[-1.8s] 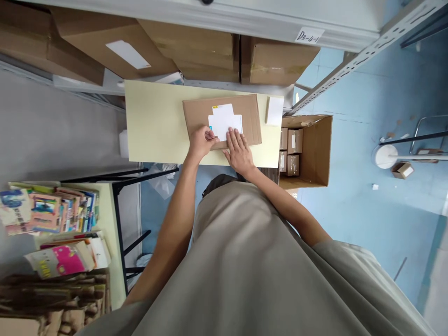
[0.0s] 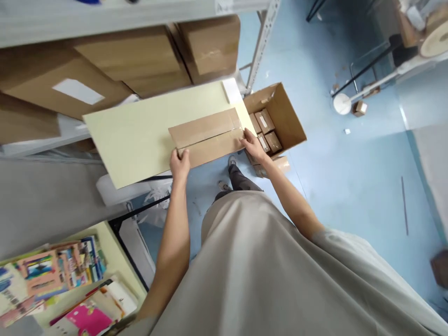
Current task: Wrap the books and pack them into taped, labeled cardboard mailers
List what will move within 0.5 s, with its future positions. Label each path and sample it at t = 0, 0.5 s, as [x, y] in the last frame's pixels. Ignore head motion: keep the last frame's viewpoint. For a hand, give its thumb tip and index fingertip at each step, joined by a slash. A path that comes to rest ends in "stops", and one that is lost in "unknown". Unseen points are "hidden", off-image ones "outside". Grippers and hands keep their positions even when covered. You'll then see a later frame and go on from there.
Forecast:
taped cardboard mailer with cross-shaped label: [207, 138] [236, 173]
left hand: [188, 152]/[186, 150] [218, 178]/[213, 174]

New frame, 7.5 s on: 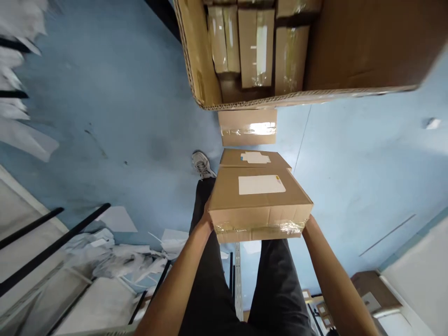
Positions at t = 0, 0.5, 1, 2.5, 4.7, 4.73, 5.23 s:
taped cardboard mailer with rectangular label: hidden [258, 141] [266, 156] hidden hidden hidden hidden

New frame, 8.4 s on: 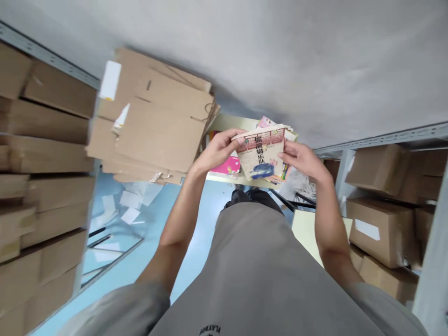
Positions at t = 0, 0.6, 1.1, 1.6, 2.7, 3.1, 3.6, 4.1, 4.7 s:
cream book with red band and blue picture: [261, 155] [194, 152] [195, 148] [209, 154] [372, 323] outside [380, 323] outside [381, 331]
left hand: [244, 138]/[244, 138] [153, 137]/[150, 129] [161, 142]/[156, 132] [184, 142]/[184, 141] [362, 317]/[345, 299] [365, 312]/[361, 290] [375, 323]/[357, 299] outside/[377, 316] [372, 333]/[360, 309]

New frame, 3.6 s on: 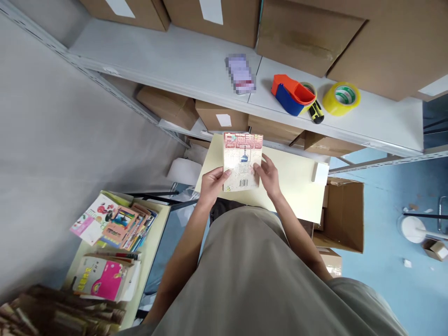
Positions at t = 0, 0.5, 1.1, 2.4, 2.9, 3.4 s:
cream book with red band and blue picture: [242, 161] [254, 161] [241, 165] [245, 168] [247, 164] [251, 162]
left hand: [234, 171]/[232, 172] [249, 174]/[240, 160] [245, 174]/[240, 171] [232, 170]/[222, 158] [231, 174]/[231, 169] [233, 176]/[234, 169]
right hand: [256, 163]/[254, 155] [261, 162]/[256, 167] [252, 173]/[255, 158] [254, 174]/[249, 169] [249, 167]/[244, 160] [253, 163]/[246, 154]

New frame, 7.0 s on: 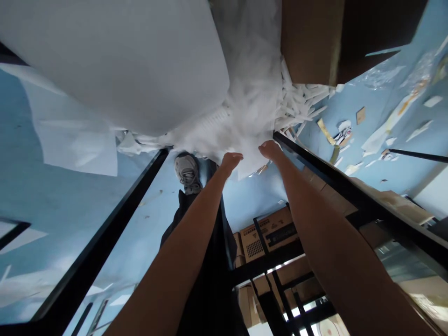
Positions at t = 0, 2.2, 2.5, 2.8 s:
white foam wrapping sheet: [250, 140] outside outside outside
left hand: [243, 158]/[244, 156] outside outside outside
right hand: [261, 148]/[260, 149] outside outside outside

